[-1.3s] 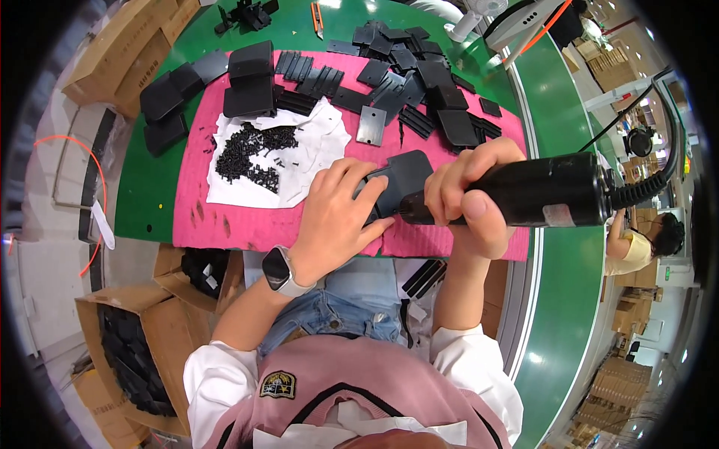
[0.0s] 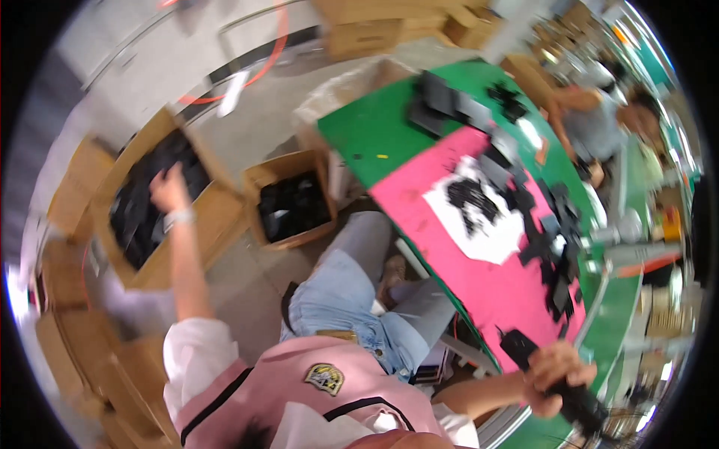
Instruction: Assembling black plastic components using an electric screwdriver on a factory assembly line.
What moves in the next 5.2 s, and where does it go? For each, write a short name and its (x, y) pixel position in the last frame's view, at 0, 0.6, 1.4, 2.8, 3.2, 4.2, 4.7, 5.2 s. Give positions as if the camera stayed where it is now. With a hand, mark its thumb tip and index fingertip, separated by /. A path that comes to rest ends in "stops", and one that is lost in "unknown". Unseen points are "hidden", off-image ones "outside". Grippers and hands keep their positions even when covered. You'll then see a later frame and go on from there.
black electric screwdriver: (553, 382) (547, 385) (536, 405) (587, 345) (582, 346) (599, 319) (593, 301) (589, 285)
black plastic hinged stand: (498, 158) (498, 158) (510, 291) (510, 284) (510, 284) (501, 286) (494, 287) (494, 288)
small black screw: hidden hidden hidden (492, 248) (499, 282) hidden hidden hidden
left hand: (175, 164)/(162, 172) (490, 136)/(470, 120) (486, 295)/(510, 280) (489, 246)/(493, 239) (492, 279)/(498, 272) (501, 257)/(508, 252) (503, 268)/(505, 263) (501, 268)/(504, 263)
right hand: (548, 407)/(574, 376) (530, 375)/(547, 360) (515, 416)/(536, 394) (582, 366)/(602, 336) (584, 374)/(603, 345) (592, 310)/(598, 289) (574, 282)/(579, 273) (558, 271)/(564, 267)

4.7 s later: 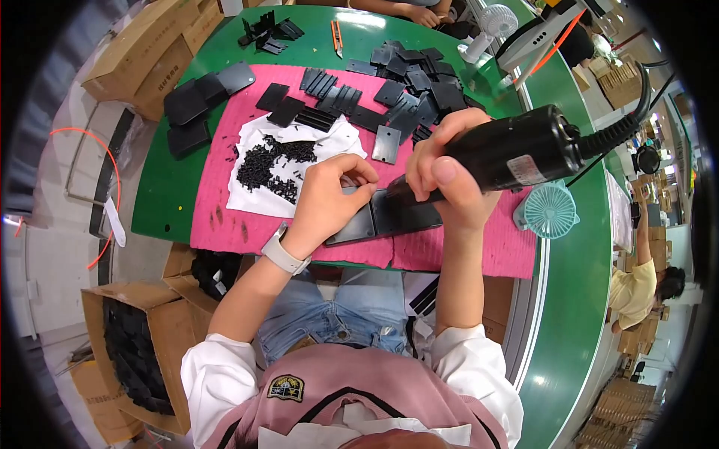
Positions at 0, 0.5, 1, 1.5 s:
black electric screwdriver: (494, 157) (470, 140) (465, 162) (516, 200)
left hand: (371, 187)/(370, 181) (370, 189)/(368, 182) (367, 189)/(367, 182) (373, 210)/(381, 197)
right hand: (433, 160)/(442, 135) (396, 165)/(414, 145) (374, 183)/(403, 148) (565, 207)/(540, 163)

